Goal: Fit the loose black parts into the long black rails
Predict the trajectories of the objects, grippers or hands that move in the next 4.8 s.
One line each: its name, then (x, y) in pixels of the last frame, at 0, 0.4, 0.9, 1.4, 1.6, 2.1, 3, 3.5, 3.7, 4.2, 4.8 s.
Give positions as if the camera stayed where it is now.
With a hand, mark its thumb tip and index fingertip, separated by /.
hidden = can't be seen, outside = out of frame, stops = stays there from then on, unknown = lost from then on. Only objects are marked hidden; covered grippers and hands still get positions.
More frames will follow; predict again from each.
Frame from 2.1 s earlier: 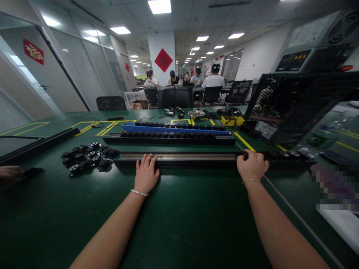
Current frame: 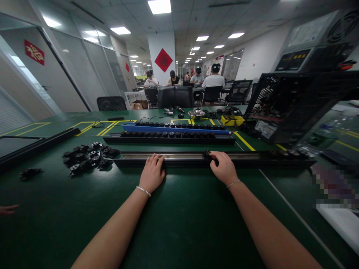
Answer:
black plastic fan-like part: (209, 155) (202, 156) (196, 156) (192, 154) (191, 155) (185, 155) (168, 154) (160, 154) (157, 154) (150, 154) (137, 154)
left hand: (162, 169)/(164, 157) (181, 174)/(186, 161) (197, 175)/(202, 158) (197, 171)/(198, 156) (197, 171)/(197, 155) (190, 170)/(190, 155) (175, 168)/(174, 156) unknown
right hand: (213, 161)/(209, 156) (208, 164)/(203, 154) (204, 168)/(197, 155) (208, 167)/(203, 153) stops

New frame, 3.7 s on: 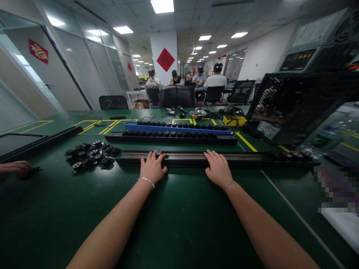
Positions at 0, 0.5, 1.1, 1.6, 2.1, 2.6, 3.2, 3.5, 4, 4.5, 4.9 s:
black plastic fan-like part: (158, 153) (151, 154) (139, 153) (129, 154) (119, 155) (110, 162) (102, 164) stops
black plastic fan-like part: hidden hidden hidden hidden hidden hidden hidden hidden (251, 155) (231, 154) (219, 153)
left hand: (165, 166)/(164, 155) (158, 165)/(157, 154) (144, 165)/(144, 154) (134, 164)/(135, 154) (123, 164)/(123, 154) (115, 162)/(114, 155) (187, 160)/(186, 153) (187, 159)/(185, 152) (187, 159)/(185, 151) stops
right hand: (209, 166)/(204, 153) (209, 166)/(204, 153) (209, 166)/(204, 153) (210, 166)/(204, 153) (207, 166)/(201, 155) (207, 166)/(201, 156) (221, 157)/(221, 148) (255, 155)/(264, 147) (250, 155)/(249, 151) (231, 153)/(228, 152) (219, 153)/(216, 152)

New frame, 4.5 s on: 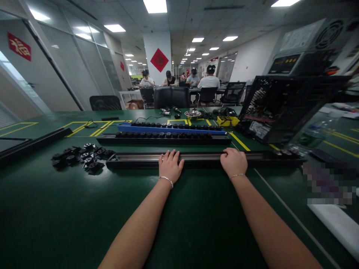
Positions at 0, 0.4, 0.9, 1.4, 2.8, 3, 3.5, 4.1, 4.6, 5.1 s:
black plastic fan-like part: (226, 154) (214, 154) (201, 154) (191, 155) (181, 155) (179, 156) (168, 156) (154, 156) (146, 156) (134, 157)
left hand: (183, 160)/(179, 152) (183, 160)/(178, 151) (183, 160)/(179, 152) (185, 173)/(184, 160) (185, 169)/(187, 156) (183, 170)/(185, 156) (171, 170)/(174, 156) (159, 170)/(162, 156) (150, 169)/(152, 156) (138, 168)/(140, 156)
right hand: (226, 153)/(223, 151) (214, 153)/(212, 152) (200, 152)/(199, 152) (192, 152)/(191, 156) (186, 164)/(185, 153) stops

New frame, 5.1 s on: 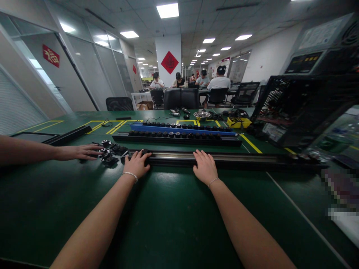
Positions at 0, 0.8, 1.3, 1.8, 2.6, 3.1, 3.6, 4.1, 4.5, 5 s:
black plastic fan-like part: (145, 153) (136, 153) (129, 153) (125, 152) (98, 163) stops
black plastic fan-like part: hidden hidden hidden hidden hidden hidden hidden (284, 156) (277, 157) (274, 158)
left hand: (149, 165)/(150, 153) (140, 164)/(141, 153) (133, 162)/(133, 153) (128, 162)/(128, 152) (111, 164)/(111, 163) (174, 155)/(170, 145) (179, 162)/(175, 152) stops
right hand: (196, 164)/(194, 153) (195, 165)/(193, 153) (195, 164)/(193, 153) (195, 165)/(193, 153) (195, 164)/(193, 153) (227, 153)/(228, 143) (273, 157)/(286, 152) (273, 157)/(288, 153) (269, 156)/(276, 155) (265, 157)/(271, 156)

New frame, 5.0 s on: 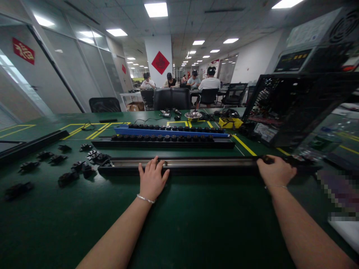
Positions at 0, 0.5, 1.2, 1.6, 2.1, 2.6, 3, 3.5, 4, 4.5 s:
black plastic fan-like part: (268, 160) (261, 159) (258, 160) (253, 160) (250, 160) (247, 160) (244, 160) (242, 160) (239, 160) (235, 160)
right hand: (259, 159)/(264, 158) (253, 159)/(258, 158) (250, 159)/(256, 158) (246, 160)/(251, 159) (243, 159)/(248, 159) (239, 159)/(244, 159) (236, 160)/(241, 158) (234, 159)/(239, 158) (231, 160)/(236, 158) (228, 159)/(232, 158)

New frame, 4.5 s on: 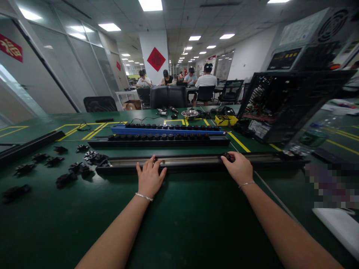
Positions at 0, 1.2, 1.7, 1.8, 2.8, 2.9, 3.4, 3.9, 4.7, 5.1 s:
black plastic fan-like part: (230, 157) (223, 157) (220, 157) (218, 157) (208, 158) (207, 158) (203, 159) (198, 159) (190, 159) (186, 160)
left hand: (165, 168)/(162, 161) (165, 168)/(161, 161) (165, 168)/(162, 161) (165, 168)/(161, 161) (165, 168)/(162, 161) (165, 168)/(162, 161) (165, 168)/(162, 161) (165, 168)/(161, 161) (165, 169)/(163, 161) (178, 179)/(182, 166)
right hand: (223, 156)/(227, 155) (217, 158)/(221, 155) (215, 159)/(218, 154) (215, 159)/(217, 154) (209, 163)/(211, 158) (209, 163)/(211, 158) (206, 166)/(206, 158) (203, 168)/(202, 158) (195, 172)/(193, 158) (197, 174)/(190, 156)

